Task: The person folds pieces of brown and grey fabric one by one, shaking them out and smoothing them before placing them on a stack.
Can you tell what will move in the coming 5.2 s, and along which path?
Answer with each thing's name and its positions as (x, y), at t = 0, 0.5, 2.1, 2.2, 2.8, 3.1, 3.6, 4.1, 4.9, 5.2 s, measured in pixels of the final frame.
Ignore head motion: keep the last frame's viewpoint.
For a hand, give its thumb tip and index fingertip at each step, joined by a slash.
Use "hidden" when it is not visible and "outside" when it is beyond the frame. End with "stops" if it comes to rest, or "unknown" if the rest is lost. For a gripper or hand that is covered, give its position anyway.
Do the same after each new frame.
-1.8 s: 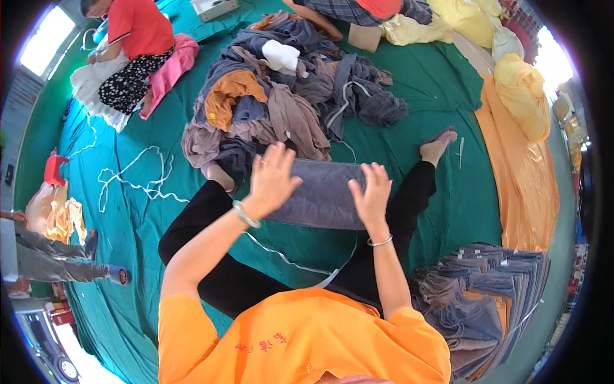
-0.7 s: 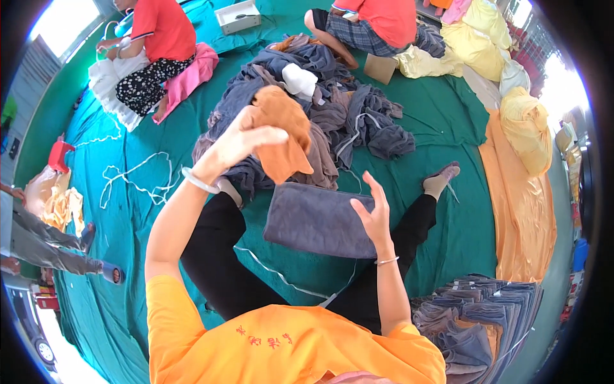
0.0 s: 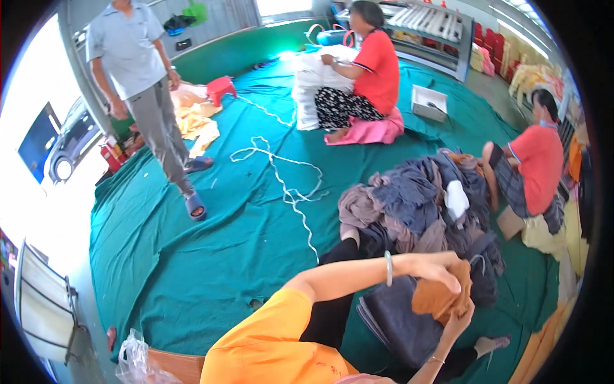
orange-brown towel: (444, 296) (459, 269) (477, 299) (476, 299) (483, 292) (490, 286) (423, 333) (418, 320) (410, 316) (402, 312)
left hand: (459, 294)/(463, 295) (458, 231)/(473, 241) (456, 263)/(464, 252) (455, 259)/(459, 250) (459, 236)/(471, 221) (468, 226)/(473, 220) (365, 321)/(367, 318) (401, 303)/(409, 279) (400, 312)/(417, 293) (396, 299)/(405, 277)
right hand: (455, 307)/(465, 299) (469, 304)/(477, 296) (517, 335)/(516, 329) (516, 335)/(515, 330) (524, 335)/(526, 324) (528, 325)/(528, 322) outside (428, 350)/(432, 349) (418, 325)/(437, 316) (412, 319)/(431, 312)

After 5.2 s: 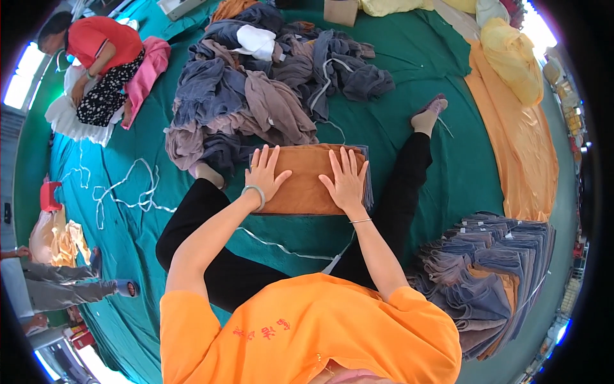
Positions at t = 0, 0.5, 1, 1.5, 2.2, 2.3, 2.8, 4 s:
blue-grey towel: (206, 91) (206, 91) (249, 83) (335, 126) (313, 106) (295, 104) (313, 128) (330, 118)
left hand: (290, 173)/(277, 148) (227, 109)/(218, 99) (252, 66)/(261, 62) (302, 90)/(314, 71) (235, 72)/(289, 60) (230, 69)/(279, 55) (290, 124)/(313, 80) (251, 84)/(253, 66)
right hand: (324, 175)/(335, 152) (331, 176)/(342, 153) (337, 158)/(348, 135) (346, 103)/(347, 93) (369, 112)/(354, 101) (357, 122)/(342, 108) (366, 111)/(327, 105) (448, 89)/(440, 76)

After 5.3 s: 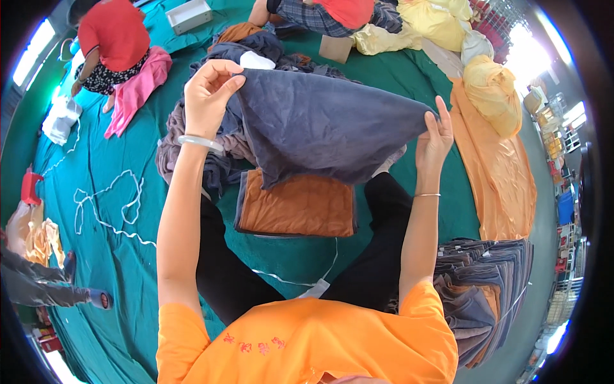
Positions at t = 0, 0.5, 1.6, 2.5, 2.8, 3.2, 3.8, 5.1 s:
blue-grey towel: (326, 125) (304, 200) (292, 209) (292, 209) (292, 209) (292, 209) (292, 209) hidden
mauve-brown towel: hidden (229, 143) (216, 143) (317, 135) (294, 168) (347, 137) (322, 130) (306, 221)
left hand: (243, 79)/(240, 67) (207, 243)/(213, 235) (249, 141)/(236, 134) (303, 133)/(324, 115) (267, 113)/(289, 99) (296, 113)/(323, 121) (241, 98)/(246, 101) (208, 264)/(209, 257)
right hand: (430, 114)/(440, 100) (410, 247)/(405, 222) (311, 218)/(323, 192) (326, 183)/(338, 131) (331, 148)/(343, 136) (403, 119)/(384, 111) (412, 128)/(403, 124) (411, 244)/(407, 247)

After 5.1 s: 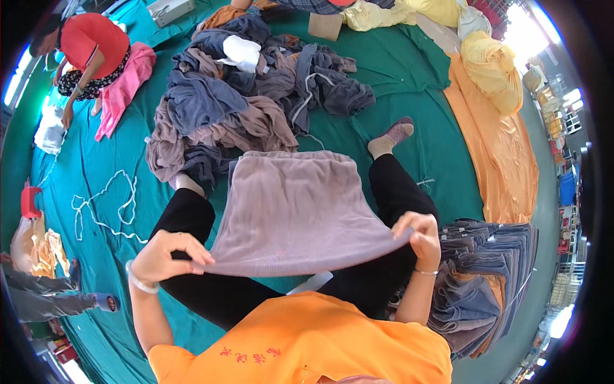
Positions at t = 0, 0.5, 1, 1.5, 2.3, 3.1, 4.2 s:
mauve-brown towel: (297, 213) (291, 189) stops
dark blue-grey towel: (201, 99) (201, 99) (202, 94) (202, 90) (267, 81) (299, 110) (288, 186)
left hand: (198, 265)/(199, 258) (276, 188)/(263, 158) (229, 118)/(227, 113) (260, 140)/(271, 130) (274, 95)/(288, 88) (238, 94)/(239, 94) (210, 236)/(202, 228)
right hand: (413, 233)/(409, 236) (314, 188)/(326, 163) (317, 185)/(326, 162) (297, 171)/(318, 135) (346, 102)/(322, 104) (404, 94)/(399, 93) (459, 210)/(450, 213)

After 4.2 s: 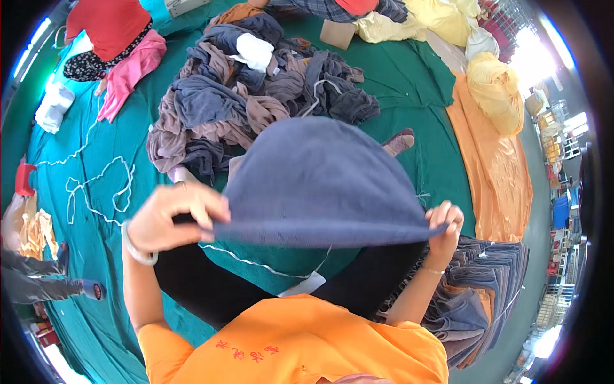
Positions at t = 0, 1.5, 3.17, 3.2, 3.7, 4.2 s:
dark blue-grey towel: (321, 187) (301, 170) (288, 193) stops
faded grey towel: (206, 103) (206, 103) (282, 126) (288, 126) (295, 113) (296, 127)
left hand: (212, 233)/(205, 224) (233, 184)/(241, 171) (274, 106)/(282, 102) (278, 102)/(288, 94) (293, 99)/(304, 98) (267, 93)/(272, 101)
right hand: (455, 223)/(446, 225) (367, 182)/(372, 171) (303, 144)/(314, 109) (304, 138)/(309, 110) (347, 113)/(327, 112) (368, 115)/(358, 110)

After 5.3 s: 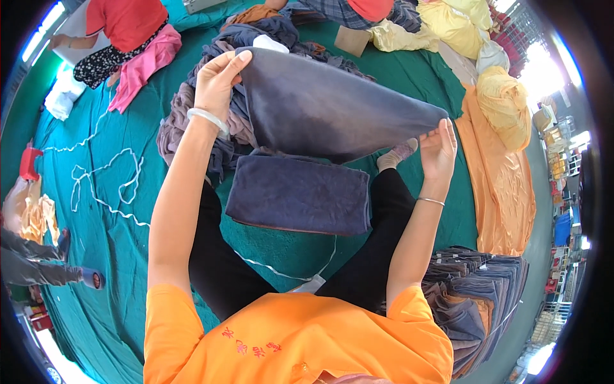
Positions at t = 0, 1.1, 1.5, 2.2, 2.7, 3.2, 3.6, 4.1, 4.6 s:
faded grey towel: (326, 108) (330, 182) (333, 168) (343, 118) (310, 193) (307, 190) (313, 187) (303, 190) (303, 190)
left hand: (247, 58)/(249, 57) (268, 166)/(257, 144) (273, 142)/(281, 124) (249, 101)/(258, 86) (253, 189)/(254, 163) (276, 181)/(262, 152) (274, 174)/(258, 147) (271, 165)/(258, 142) (248, 125)/(238, 130)
right hand: (443, 121)/(442, 118) (394, 189)/(391, 182) (397, 180)/(398, 170) (413, 148)/(423, 121) (378, 206)/(386, 188) (361, 187)/(365, 174) (352, 223)/(364, 214) (377, 213)/(377, 208) (356, 216)/(358, 221)

